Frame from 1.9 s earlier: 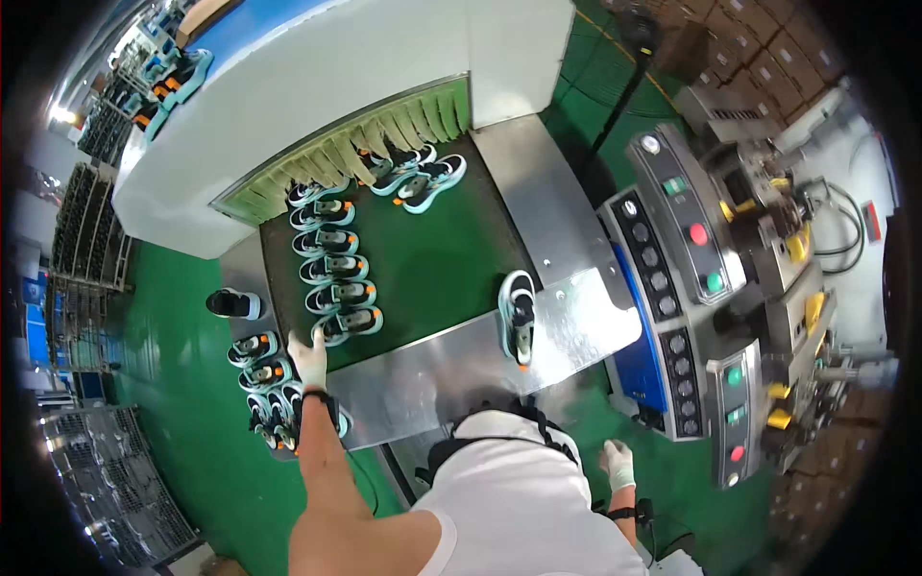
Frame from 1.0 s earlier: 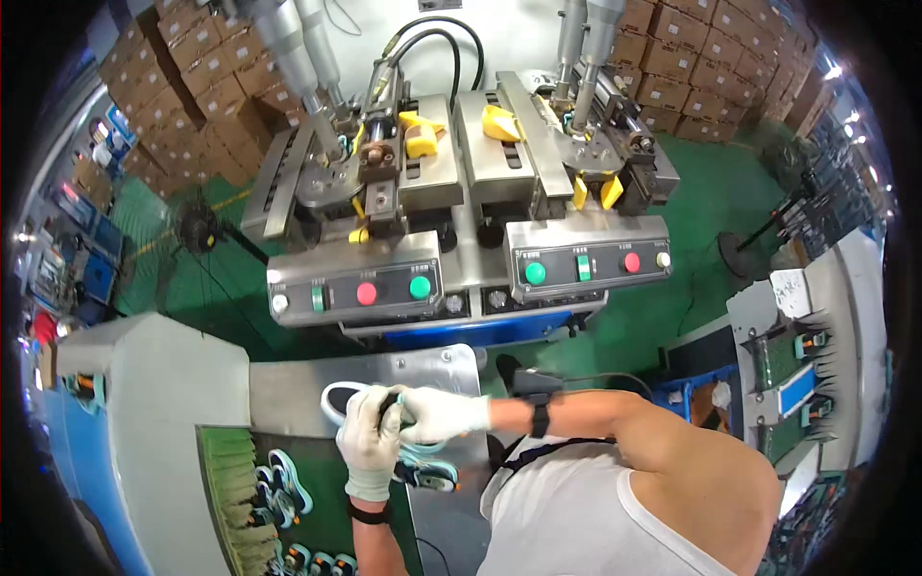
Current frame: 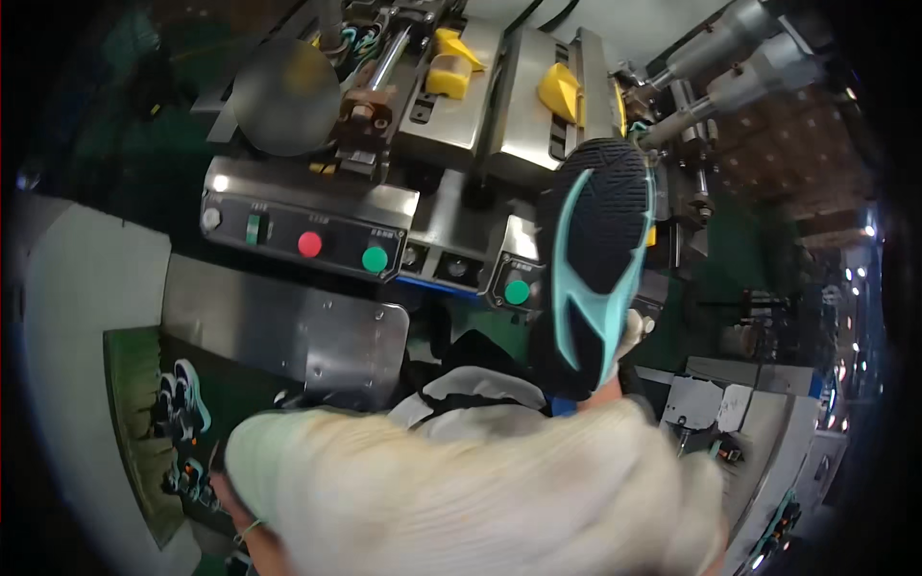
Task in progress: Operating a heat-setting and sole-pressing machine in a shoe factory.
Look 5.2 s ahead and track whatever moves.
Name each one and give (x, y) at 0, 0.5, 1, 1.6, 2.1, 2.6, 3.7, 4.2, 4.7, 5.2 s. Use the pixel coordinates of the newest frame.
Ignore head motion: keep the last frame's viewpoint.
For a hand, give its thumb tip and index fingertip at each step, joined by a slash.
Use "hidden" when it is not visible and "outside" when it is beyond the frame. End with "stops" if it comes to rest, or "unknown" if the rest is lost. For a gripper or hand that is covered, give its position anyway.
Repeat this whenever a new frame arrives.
black and turquoise sneaker: (594, 266) (472, 257) (521, 263) (324, 93) (364, 80) (320, 52) stops
black and turquoise sneaker: (360, 43) (360, 43) (339, 70) (203, 176) (281, 493) (303, 453) stops
black and turquoise sneaker: (246, 525) (246, 525) (246, 525) (246, 525) (246, 525) (246, 525) (303, 356) (646, 316) (625, 349) (574, 161)
black and turquoise sneaker: (624, 133) (624, 133) (624, 133) (624, 133) (624, 133) (624, 133) (624, 133) (624, 133) (570, 158) (470, 324)
left hand: (647, 525)/(684, 501) (240, 265)/(244, 226) (341, 91)/(316, 66) (211, 236)/(182, 216) (307, 490)/(294, 502) (327, 454)/(307, 454) (344, 412)/(335, 400) (620, 185)/(610, 147) (570, 154)/(570, 148) (417, 357)/(411, 344)
right hand: (628, 317)/(554, 266) (545, 300)/(470, 241) (543, 331)/(527, 280) (343, 83)/(336, 85) (336, 72)/(349, 75) (386, 250)/(365, 202) (340, 445)/(344, 387) (661, 349)/(655, 319) (645, 375)/(639, 354) (567, 154)/(577, 159)

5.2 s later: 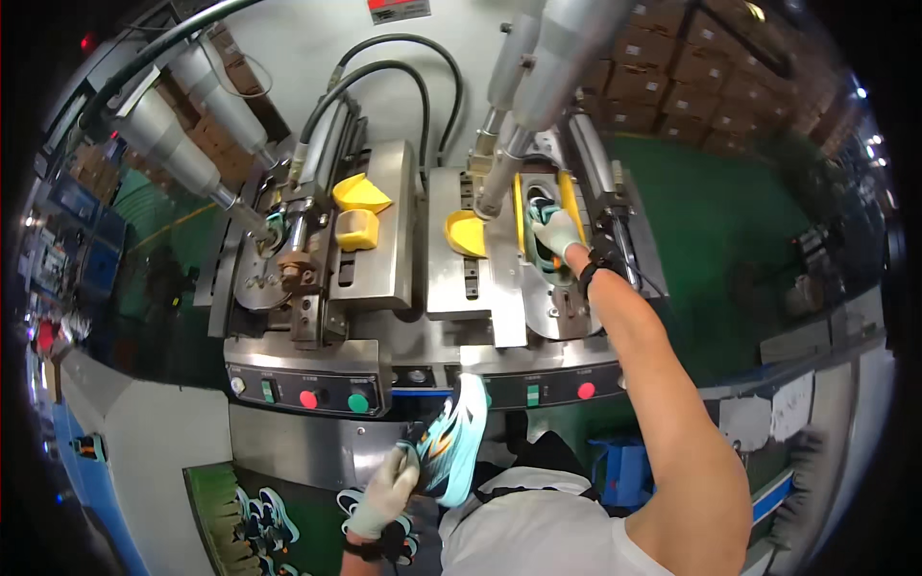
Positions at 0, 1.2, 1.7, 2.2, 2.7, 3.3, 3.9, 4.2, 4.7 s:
black and turquoise sneaker: hidden (388, 458) (554, 504) (757, 534) (770, 534) hidden hidden hidden hidden
black and turquoise sneaker: (545, 228) (571, 188) stops
black and turquoise sneaker: (448, 439) (358, 506) (516, 499) (785, 486) (779, 483) (779, 483) (779, 483) (779, 483) hidden
black and turquoise sneaker: outside outside hidden hidden hidden outside (305, 537) (367, 478) (444, 393)
left hand: (415, 469)/(413, 458) (401, 510)/(378, 506) (505, 518)/(499, 489) (752, 479)/(776, 453) (625, 455)/(624, 435) outside (324, 543)/(315, 538) (289, 484)/(253, 459) (346, 423)/(325, 400)
right hand: (538, 222)/(552, 220) (400, 457)/(402, 449) (568, 503)/(578, 482) (750, 529)/(754, 542) (683, 453)/(691, 434) (521, 468)/(529, 445) (345, 542)/(322, 515) (389, 503)/(375, 457) (479, 424)/(456, 384)

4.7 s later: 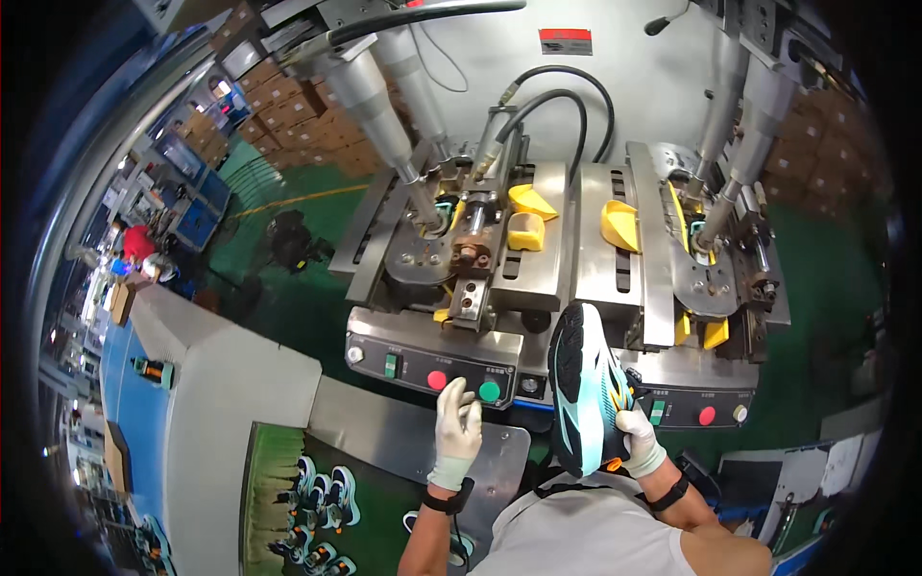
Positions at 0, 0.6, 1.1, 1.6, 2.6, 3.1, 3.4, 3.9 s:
black and turquoise sneaker: (445, 215) (445, 215) (445, 215) (454, 234) (388, 363) (430, 543) (413, 541) (434, 530)
black and turquoise sneaker: (588, 389) (558, 407) (566, 386) (585, 376) (452, 271) (472, 250) (450, 243) (432, 270)
left hand: (476, 406)/(462, 380) (455, 463)/(442, 444) (426, 379)/(408, 350) (450, 260)/(436, 239) (395, 394)/(370, 378) (477, 517)/(452, 518) (460, 535)/(435, 540) (467, 539)/(441, 539)
right hand: (615, 419)/(596, 384) (591, 428)/(567, 401) (598, 413)/(577, 382) (599, 419)/(594, 380) (468, 268)/(463, 264) (456, 250)/(467, 245) (436, 239)/(441, 233) (493, 472)/(481, 436)

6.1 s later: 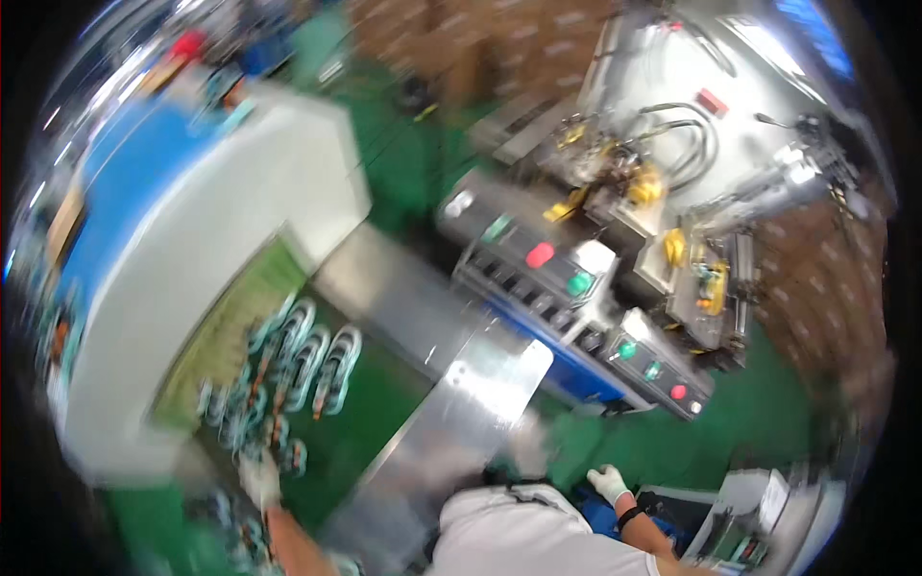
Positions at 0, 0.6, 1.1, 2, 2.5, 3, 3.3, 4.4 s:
black and turquoise sneaker: (705, 268) (705, 268) (705, 268) (687, 281) (507, 374) (487, 368) stops
black and turquoise sneaker: (281, 458) (458, 444) (686, 363) (730, 333) (678, 272) (706, 259) stops
left hand: (267, 447)/(270, 444) (327, 447)/(320, 440) (676, 330)/(692, 304) (666, 274)/(662, 267) (485, 392)/(472, 382) (464, 389)/(443, 372) (338, 376)/(317, 367) (518, 274)/(521, 257)
right hand: (589, 472)/(602, 469) (448, 429)/(453, 403) (659, 392)/(655, 370) (719, 349)/(716, 343) (663, 268)/(664, 270) (604, 341)/(614, 316) (558, 368)/(581, 347) (539, 355)/(509, 361)

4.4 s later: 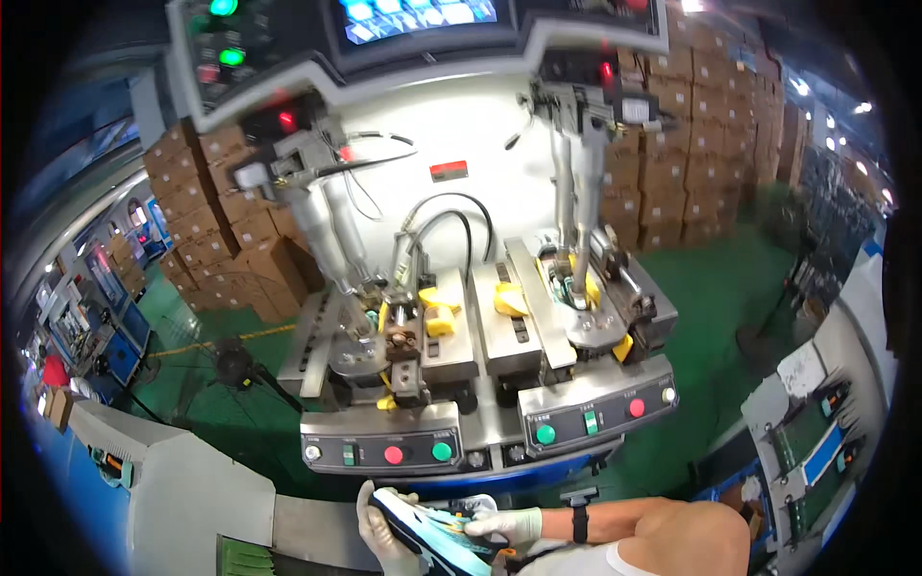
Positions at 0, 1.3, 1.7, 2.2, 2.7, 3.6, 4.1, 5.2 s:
black and turquoise sneaker: (372, 317) (372, 317) (372, 317) (372, 317) (384, 327) (362, 531) (418, 571) outside
black and turquoise sneaker: (436, 536) (481, 446) (489, 455) (498, 417) (505, 373) (392, 326) (385, 337) (364, 321)
left hand: (370, 511)/(371, 486) (414, 503)/(414, 490) (416, 505)/(417, 492) (385, 427)/(378, 411) (387, 352)/(364, 345) (414, 561)/(392, 567) (465, 555)/(438, 560) outside
right hand: (460, 528)/(448, 539) (500, 455)/(482, 452) (506, 462)/(489, 457) (526, 442)/(509, 433) (541, 426)/(529, 408) (391, 337)/(393, 334) (369, 333)/(374, 337) outside

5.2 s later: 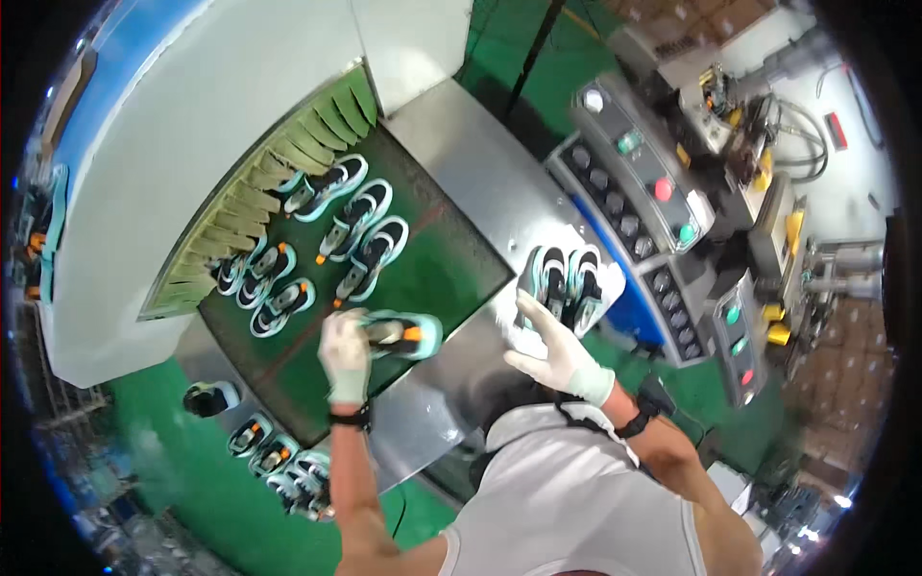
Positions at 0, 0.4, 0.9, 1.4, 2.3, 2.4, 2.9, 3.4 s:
black and turquoise sneaker: (802, 271) (802, 271) (802, 271) (802, 271) (802, 271) (802, 271) (767, 277) (718, 311)
black and turquoise sneaker: (392, 336) (694, 324) (785, 364) (774, 373) (798, 386) (797, 396) (798, 396) (771, 274)
left hand: (356, 323)/(361, 319) (626, 247)/(617, 275) (761, 347)/(778, 340) (745, 312)/(754, 299) (778, 284)/(780, 266) (774, 280)/(772, 261) (762, 262)/(756, 261) (693, 311)/(688, 298)
right hand: (510, 359)/(523, 299) (631, 362)/(668, 313) (728, 348)/(723, 330) (744, 394)/(736, 368) (756, 398)/(748, 377) (753, 406)/(742, 385) (746, 410)/(737, 401) (758, 265)/(756, 270)

